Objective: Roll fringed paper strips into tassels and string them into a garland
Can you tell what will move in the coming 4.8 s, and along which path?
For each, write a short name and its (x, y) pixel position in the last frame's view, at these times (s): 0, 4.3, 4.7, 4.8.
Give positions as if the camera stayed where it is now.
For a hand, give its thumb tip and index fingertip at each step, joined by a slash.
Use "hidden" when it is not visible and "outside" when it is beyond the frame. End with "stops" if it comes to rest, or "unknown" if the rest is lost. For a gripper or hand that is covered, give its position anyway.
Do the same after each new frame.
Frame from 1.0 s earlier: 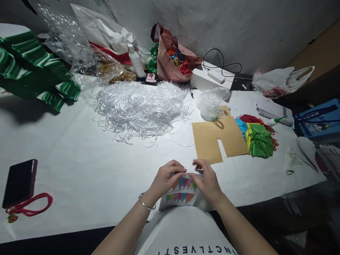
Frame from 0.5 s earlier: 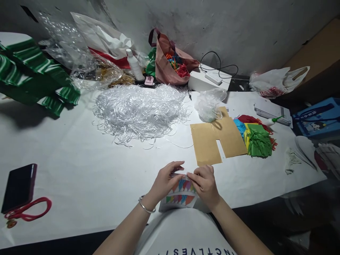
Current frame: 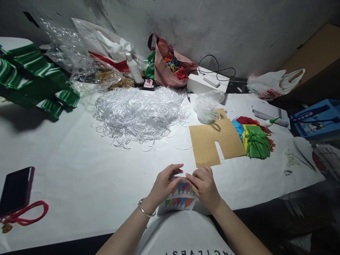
right hand: (188, 178)/(184, 175) (242, 124)/(245, 124) (247, 128)/(248, 129) (248, 128)/(248, 130)

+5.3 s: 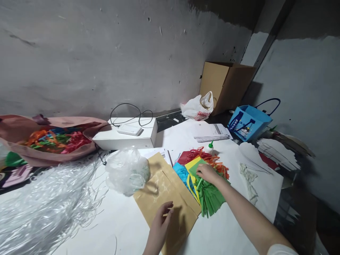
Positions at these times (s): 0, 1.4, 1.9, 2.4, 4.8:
left hand: (174, 208)/(172, 204) (195, 179)/(196, 173) (195, 180)/(199, 182) (188, 177)/(186, 178) unknown
right hand: (197, 172)/(197, 173) (200, 163)/(198, 165) (205, 158)/(205, 159) (240, 144)/(237, 145) unknown

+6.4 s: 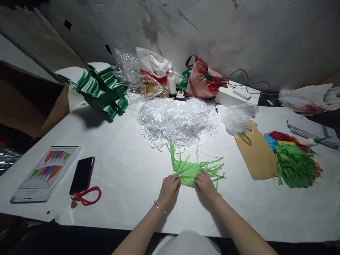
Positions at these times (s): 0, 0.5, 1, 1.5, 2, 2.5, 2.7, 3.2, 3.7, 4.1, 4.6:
light green fringed paper strip: (190, 173) (193, 174) (197, 172) (208, 173) (254, 156) (261, 168) (244, 179) (217, 198) (215, 191) (216, 191) (219, 204)
light green fringed paper strip: hidden hidden hidden (189, 156) (205, 153) (231, 131) stops
left hand: (179, 184)/(182, 181) (186, 191)/(190, 190) (188, 195)/(195, 192) (196, 178)/(198, 173) (205, 151)/(202, 149) (237, 179)/(246, 168) (231, 185)/(242, 188) (204, 208)/(208, 208) (206, 190)/(206, 195) (205, 184)/(202, 188) (212, 207)/(219, 204)
right hand: (196, 181)/(193, 185) (196, 182)/(196, 184) (195, 183)/(195, 186) (218, 165)/(215, 166) (283, 157)/(282, 159) (259, 183)/(253, 180) (238, 199)/(234, 197) (227, 212)/(221, 209) (226, 195)/(223, 197) (227, 190)/(225, 188) (220, 206)/(218, 208)

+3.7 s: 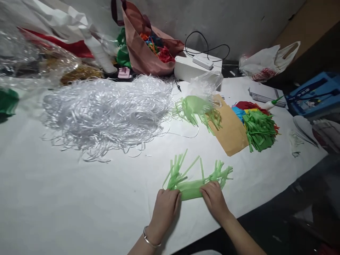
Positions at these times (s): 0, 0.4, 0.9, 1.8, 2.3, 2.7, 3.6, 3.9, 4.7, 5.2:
light green fringed paper strip: (190, 189) (192, 186) (197, 202) (189, 204) (186, 204) (187, 207) stops
left hand: (178, 193)/(180, 197) (178, 183)/(176, 189) (188, 211)/(196, 204) (178, 203)/(178, 206) (178, 203)/(181, 203) (181, 212)/(184, 214) (182, 212)/(184, 214) (179, 208)/(179, 211) (181, 209)/(185, 209) (178, 209)/(180, 213)
right hand: (203, 189)/(200, 192) (204, 182)/(202, 179) (198, 203)/(197, 206) (199, 201)/(200, 206) (193, 206)/(190, 210) (194, 211)/(189, 212) (199, 206)/(196, 210) (199, 202)/(198, 205) (191, 205)/(190, 211) (198, 204)/(195, 207)

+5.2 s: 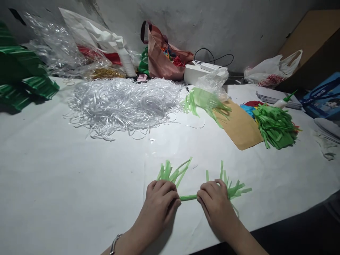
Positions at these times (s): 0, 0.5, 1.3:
light green fringed paper strip: (188, 198) (189, 197) (192, 222)
left hand: (177, 197)/(179, 203) (177, 195)/(183, 201) (198, 215)/(195, 216)
right hand: (202, 195)/(199, 200) (200, 196)/(196, 204) (211, 215)/(194, 213)

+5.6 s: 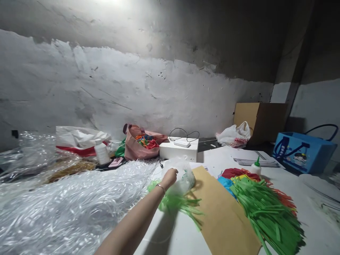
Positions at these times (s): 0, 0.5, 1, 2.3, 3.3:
left hand: (180, 177)/(179, 173) (183, 172)/(182, 170) outside outside outside

